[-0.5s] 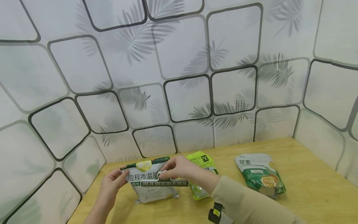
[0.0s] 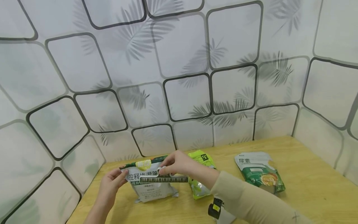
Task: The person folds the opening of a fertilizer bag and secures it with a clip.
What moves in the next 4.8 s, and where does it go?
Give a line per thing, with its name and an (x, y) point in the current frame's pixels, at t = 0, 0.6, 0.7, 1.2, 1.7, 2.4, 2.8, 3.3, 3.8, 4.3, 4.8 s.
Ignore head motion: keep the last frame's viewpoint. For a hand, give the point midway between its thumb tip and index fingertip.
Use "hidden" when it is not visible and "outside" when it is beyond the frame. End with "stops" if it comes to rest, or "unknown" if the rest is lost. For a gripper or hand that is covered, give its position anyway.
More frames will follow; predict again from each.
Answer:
piano-key patterned bag clip: (163, 178) (159, 169) (158, 168) (154, 166) (152, 163) (150, 161) (148, 159) (147, 161) (147, 162) (145, 164) (145, 165)
right hand: (159, 171) (154, 164) (153, 163) (149, 160) (147, 158) (146, 153) (143, 153) (142, 155) (141, 157) stops

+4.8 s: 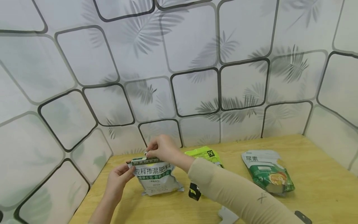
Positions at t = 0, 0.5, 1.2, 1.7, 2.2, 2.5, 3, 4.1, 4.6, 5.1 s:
right hand: (146, 154) (146, 155) (146, 156) (154, 155) (159, 154) (163, 154) (168, 156) (173, 158) stops

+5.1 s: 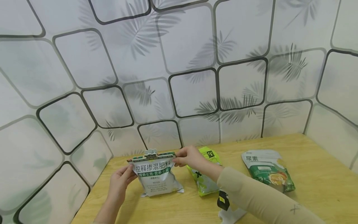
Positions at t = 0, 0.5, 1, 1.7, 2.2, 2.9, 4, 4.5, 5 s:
piano-key patterned bag clip: (152, 156) (152, 156) (151, 156) (152, 155) (154, 154) (158, 154) (160, 156) stops

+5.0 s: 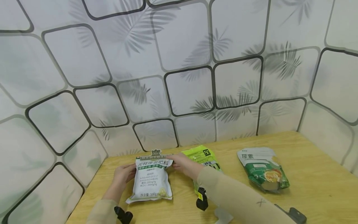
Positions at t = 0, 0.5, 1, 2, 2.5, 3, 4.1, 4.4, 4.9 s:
left hand: (136, 164) (135, 164) (134, 164) (135, 158) (145, 154) (153, 153) (168, 151) (172, 151) (177, 153)
right hand: (170, 156) (171, 157) (172, 157) (180, 148) (187, 144) (191, 143) (204, 142) (208, 142) (214, 143)

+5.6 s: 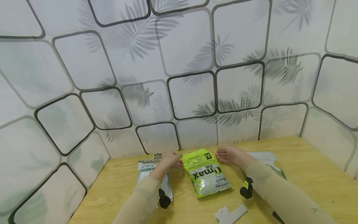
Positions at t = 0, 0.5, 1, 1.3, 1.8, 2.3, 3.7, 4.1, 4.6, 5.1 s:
lime green Umax fertilizer bag: (205, 173) (205, 173) (206, 174) (206, 173) (206, 174) (205, 173) (205, 169) (205, 167) (203, 163) (202, 160)
left hand: (181, 155) (182, 157) (184, 160) (181, 160) (185, 162) (186, 161) (187, 154) (187, 150) (187, 147) (186, 145)
right hand: (218, 151) (217, 153) (215, 158) (216, 158) (215, 158) (214, 158) (215, 152) (215, 149) (217, 147) (218, 146)

